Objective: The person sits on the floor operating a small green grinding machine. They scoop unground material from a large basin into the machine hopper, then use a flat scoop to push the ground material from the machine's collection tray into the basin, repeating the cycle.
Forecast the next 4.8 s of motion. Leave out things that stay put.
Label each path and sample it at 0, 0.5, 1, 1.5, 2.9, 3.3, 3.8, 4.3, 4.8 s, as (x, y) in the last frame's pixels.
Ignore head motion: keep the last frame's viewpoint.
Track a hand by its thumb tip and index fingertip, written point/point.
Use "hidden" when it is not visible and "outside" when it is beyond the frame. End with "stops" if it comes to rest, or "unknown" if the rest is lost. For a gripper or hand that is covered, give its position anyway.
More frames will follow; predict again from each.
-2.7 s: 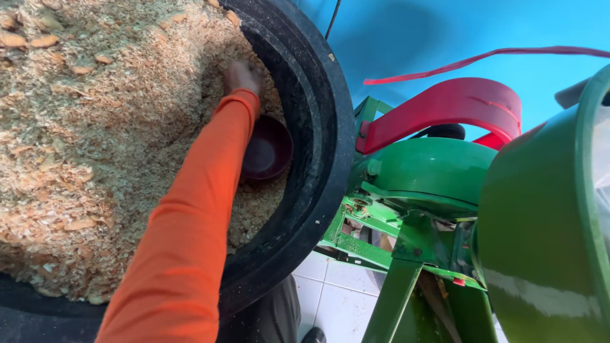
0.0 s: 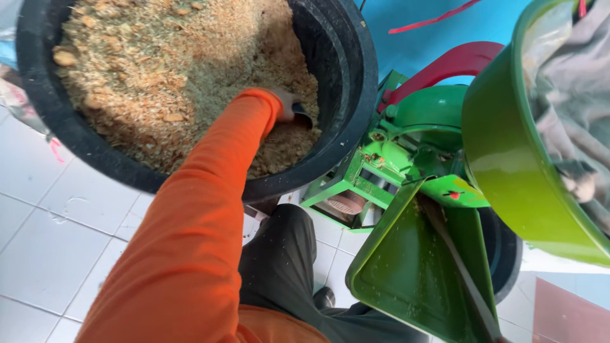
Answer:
small red and black bowl: (297, 114) (285, 119) (282, 114) (271, 114) (396, 198) (446, 226) (468, 262) (480, 274) (478, 291)
left hand: (300, 122)/(300, 101) (274, 119)/(267, 115) (276, 100)/(273, 104) (262, 77)/(274, 94) (392, 153)/(406, 177) (469, 250)/(452, 194) (457, 302)/(523, 269) (462, 314)/(540, 300) (461, 328)/(523, 318)

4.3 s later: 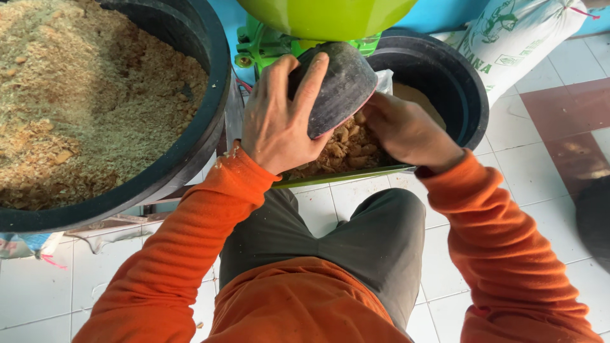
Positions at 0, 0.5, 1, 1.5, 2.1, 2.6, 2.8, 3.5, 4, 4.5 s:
small red and black bowl: (334, 88) (328, 99) (316, 98) (205, 88) (147, 89) (180, 99) stops
long wooden spatula: hidden hidden hidden (411, 147) (403, 108) (384, 113) (359, 122) (379, 109) (368, 120) (370, 116)
left hand: (329, 123)/(321, 56) (323, 130)/(305, 73) (308, 131)/(283, 79) (184, 114)/(141, 97) (125, 77)/(85, 103) (289, 152)/(295, 138) (293, 146)/(299, 130) (298, 122)/(300, 115) (304, 89)/(309, 91) (302, 92)/(304, 94)
right hand: (363, 118)/(351, 98) (335, 147)/(320, 124) (364, 156)/(345, 130) (415, 161)/(420, 142) (444, 122)/(456, 117) (424, 117)/(447, 116) (406, 131)/(428, 134) (407, 124)/(427, 124) (405, 142)/(424, 141) (396, 141)/(416, 139)

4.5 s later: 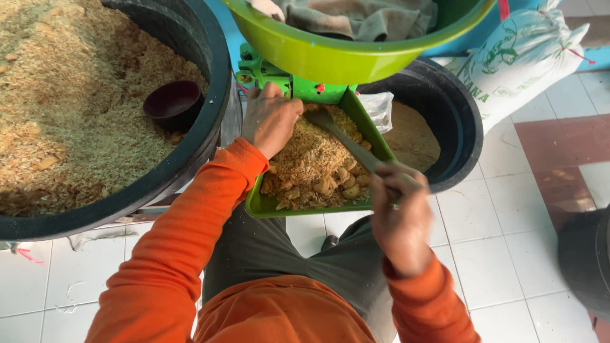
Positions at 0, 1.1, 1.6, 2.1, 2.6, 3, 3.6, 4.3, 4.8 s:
long wooden spatula: (356, 151) (455, 206) (383, 147) (370, 156) (369, 151) (358, 149) (340, 146) (360, 137) (368, 155)
left hand: (294, 114)/(296, 116) (331, 191)/(338, 169) (317, 143)/(306, 130) (313, 134)/(294, 130) (310, 133)/(289, 138) (305, 137)/(286, 141) (301, 139)/(284, 143) (300, 138)/(284, 147) (307, 140)/(304, 127)
right hand: (380, 179)/(398, 182) (513, 232)/(536, 238) (417, 173)/(442, 175) (400, 184)/(419, 189) (407, 179)/(422, 184) (390, 170)/(410, 172) (362, 177)/(375, 176) (388, 167)/(403, 165) (400, 188)/(414, 184)

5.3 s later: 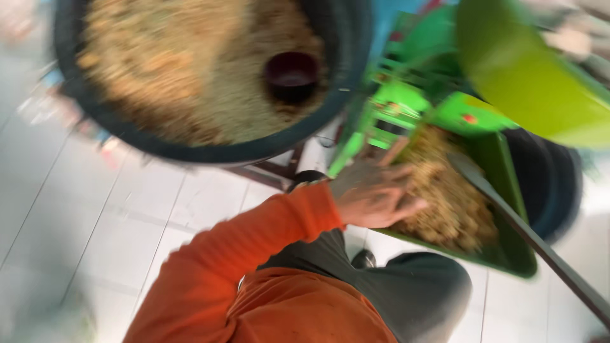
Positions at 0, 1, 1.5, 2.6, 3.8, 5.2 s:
long wooden spatula: (529, 236) (482, 212) (487, 208) (467, 203) (507, 225) (509, 222)
left hand: (414, 208)/(388, 196) (411, 203)/(409, 178) (406, 203)/(409, 180) (403, 204)/(408, 180) (401, 205)/(407, 185) (409, 207)/(404, 183)
right hand: (585, 289)/(606, 295) (491, 247)/(516, 260) (500, 257)/(523, 272) (458, 238)/(477, 243) (504, 258)/(522, 266) (517, 256)/(535, 265)

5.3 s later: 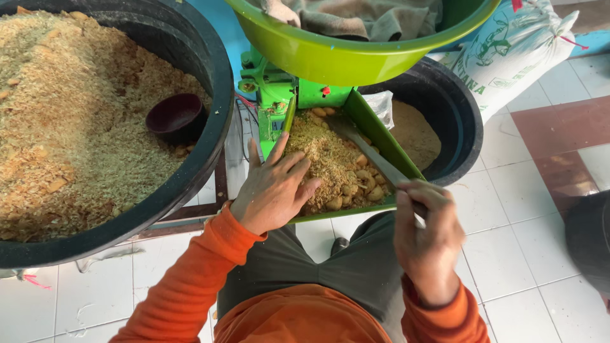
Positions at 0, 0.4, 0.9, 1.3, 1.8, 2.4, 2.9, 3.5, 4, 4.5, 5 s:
long wooden spatula: (377, 161) (364, 148) (361, 154) (380, 157) (333, 157) (422, 175) (385, 163) (383, 158) (370, 151) (351, 159) (431, 185)
left hand: (317, 184)/(305, 164) (323, 173)/(304, 152) (318, 170)/(300, 156) (318, 173)/(302, 162) (315, 173)/(306, 157) (315, 177)/(305, 172) (310, 176)/(305, 170) stops
right hand: (398, 187)/(409, 186) (385, 185)/(395, 182) (385, 187)/(395, 188) (405, 181)/(423, 181) (350, 191)/(360, 187) (468, 192)/(487, 190) (410, 188)/(425, 187) (410, 181)/(425, 183) (389, 180)/(397, 178) (370, 188)/(383, 186) (496, 223)/(524, 223)

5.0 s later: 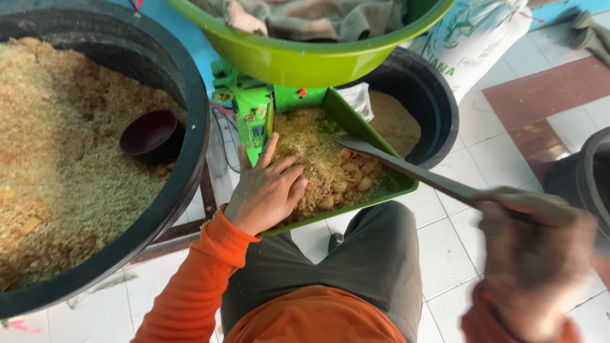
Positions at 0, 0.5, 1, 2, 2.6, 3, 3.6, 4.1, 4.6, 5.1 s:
long wooden spatula: (424, 177) (365, 159) (369, 159) (379, 160) (349, 147) (427, 171) (358, 166) (337, 159) (346, 148) (347, 146)
left hand: (301, 184)/(297, 174) (302, 183)/(296, 175) (300, 182)/(294, 175) (299, 182)/(290, 180) (298, 182)/(295, 172) (311, 140)/(302, 136) (300, 169)/(297, 162) stops
right hand: (491, 206)/(518, 204) (396, 191)/(411, 189) (397, 188)/(413, 188) (400, 177)/(419, 181) (366, 175)/(377, 171) (484, 196)/(499, 188) (398, 191)/(414, 186) (357, 185)/(371, 184) (370, 174)/(380, 171) (371, 176)/(380, 173)

